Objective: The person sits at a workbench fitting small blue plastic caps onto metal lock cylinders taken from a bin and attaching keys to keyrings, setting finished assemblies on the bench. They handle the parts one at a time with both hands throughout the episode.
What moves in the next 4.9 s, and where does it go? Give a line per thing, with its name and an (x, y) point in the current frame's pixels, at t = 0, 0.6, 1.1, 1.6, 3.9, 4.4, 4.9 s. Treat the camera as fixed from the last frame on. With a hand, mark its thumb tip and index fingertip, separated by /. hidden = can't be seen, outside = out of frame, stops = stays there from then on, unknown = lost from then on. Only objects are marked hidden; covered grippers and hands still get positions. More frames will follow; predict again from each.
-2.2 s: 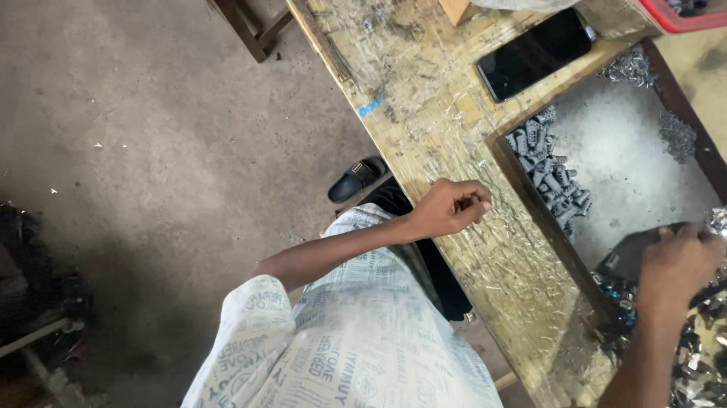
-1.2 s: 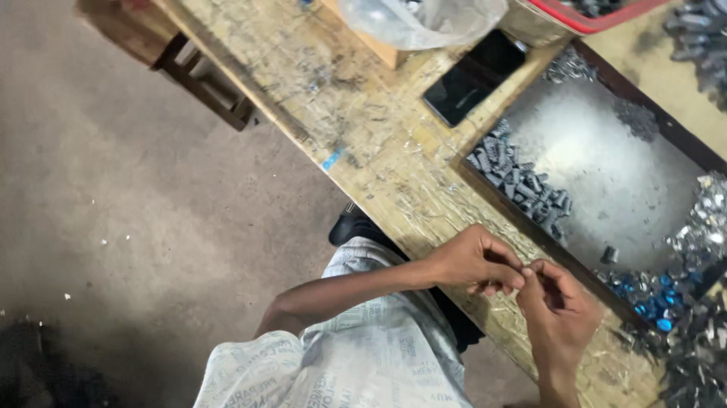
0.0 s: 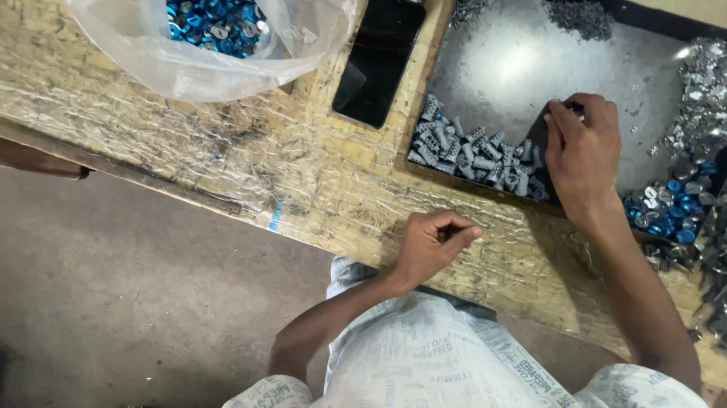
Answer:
left hand: (474, 230)/(475, 231) (463, 217)/(467, 221) (465, 233)/(467, 235) (469, 234)/(470, 237) (474, 236)/(474, 238) (468, 232)/(468, 236) (450, 221)/(459, 230)
right hand: (553, 119)/(554, 107) (705, 220)/(650, 124) (594, 102)/(591, 107) unknown

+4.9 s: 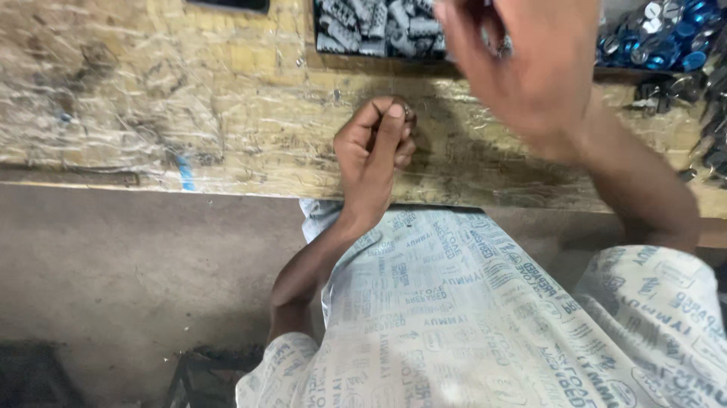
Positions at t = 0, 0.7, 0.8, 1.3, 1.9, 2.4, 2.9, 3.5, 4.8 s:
grey metal lock cylinder: hidden hidden hidden hidden outside (439, 120) (451, 169) (453, 168) (409, 143)
tiny metal shutter piece: (407, 112) (451, 157) (453, 159) (423, 126) (389, 101) (424, 128) (440, 170) hidden hidden
left hand: (397, 112)/(410, 120) (437, 157)/(449, 154) (435, 158)/(447, 154) (416, 128)/(426, 125) (380, 99)/(391, 106) (413, 123)/(428, 139) (433, 164)/(435, 175) (439, 157)/(432, 164) (403, 135)/(402, 132)

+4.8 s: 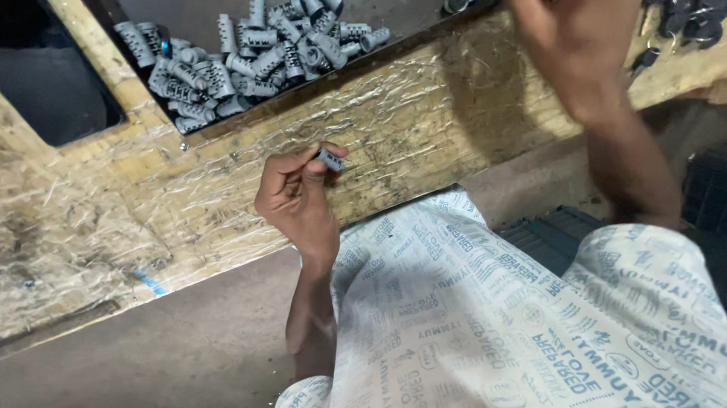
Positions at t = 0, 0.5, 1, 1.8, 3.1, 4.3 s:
grey metal lock cylinder: (329, 160) (336, 160) (336, 158) (392, 154) hidden (367, 147)
small blue cap: hidden hidden hidden hidden (395, 105) (370, 142)
left hand: (318, 157)/(319, 152) (329, 157)/(324, 149) (334, 152)/(332, 145) (387, 136)/(374, 120) (389, 119)/(396, 96) (374, 139)/(374, 132)

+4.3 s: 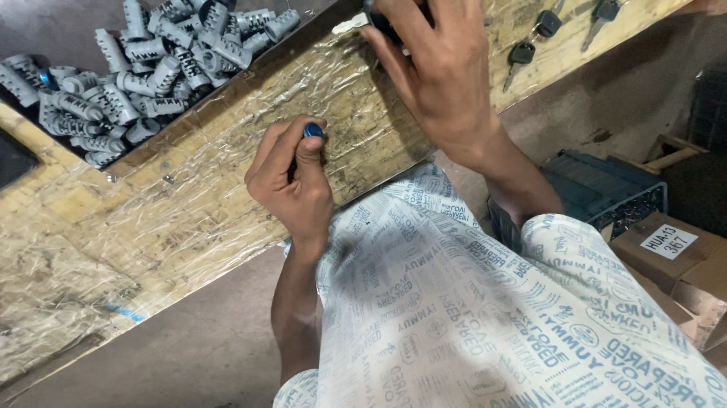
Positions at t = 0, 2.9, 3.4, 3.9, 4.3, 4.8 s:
grey metal lock cylinder: (311, 136) (299, 136) (301, 135) (300, 142) (279, 178) hidden
small blue cap: (314, 130) (303, 131) (307, 130) (298, 140) (270, 181) (271, 113)
bunch of black-headed keys: hidden hidden hidden outside (351, 154) (343, 124)
left hand: (315, 127)/(316, 118) (298, 127)/(305, 121) (301, 129)/(309, 122) (296, 139)/(313, 125) (275, 183)/(292, 154) (297, 115)/(281, 94)

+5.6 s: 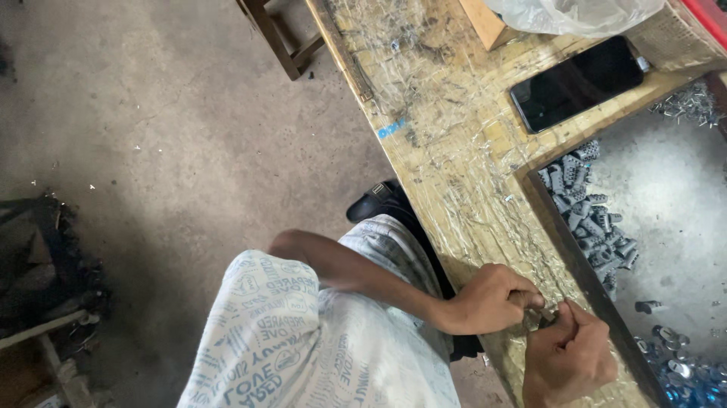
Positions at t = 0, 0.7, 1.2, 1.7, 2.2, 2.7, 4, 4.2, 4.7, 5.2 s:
bunch of black-headed keys: (546, 318) (571, 331) (579, 370) (598, 342) stops
tiny metal shutter piece: hidden hidden hidden hidden (713, 306) (542, 316) hidden hidden hidden (561, 319)
left hand: (528, 301)/(542, 303) (553, 312)/(565, 310) (577, 337)/(589, 335) (541, 308)/(558, 297) (538, 281)/(536, 279) (536, 316)/(535, 315) (502, 287)/(503, 288) (506, 290)/(504, 290) (506, 287)/(504, 289) (554, 305)/(551, 309)
right hand: (571, 312)/(567, 317) (573, 330)/(574, 329) (605, 369)/(612, 348) outside (709, 313)/(712, 311) (539, 325)/(555, 310) unknown

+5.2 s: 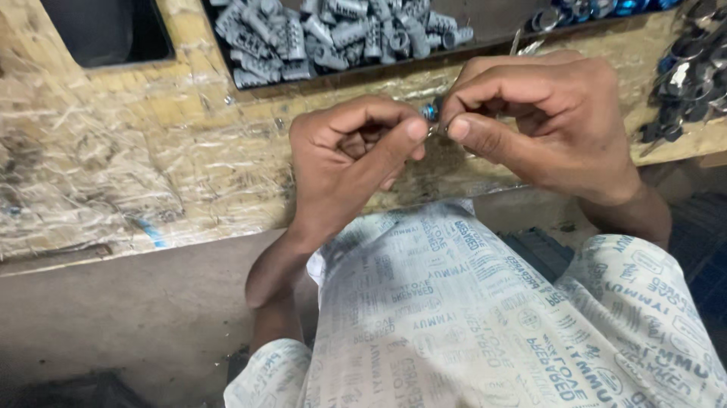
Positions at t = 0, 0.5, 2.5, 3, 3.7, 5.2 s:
tiny metal shutter piece: (432, 129) (456, 157) (358, 128) (421, 168) (413, 156) hidden
left hand: (409, 132)/(416, 131) (442, 155)/(440, 159) (354, 126)/(362, 134) (403, 162)/(419, 164) (403, 159)/(410, 154) (409, 122)/(420, 141)
right hand: (452, 120)/(453, 116) (460, 154)/(471, 146) unknown

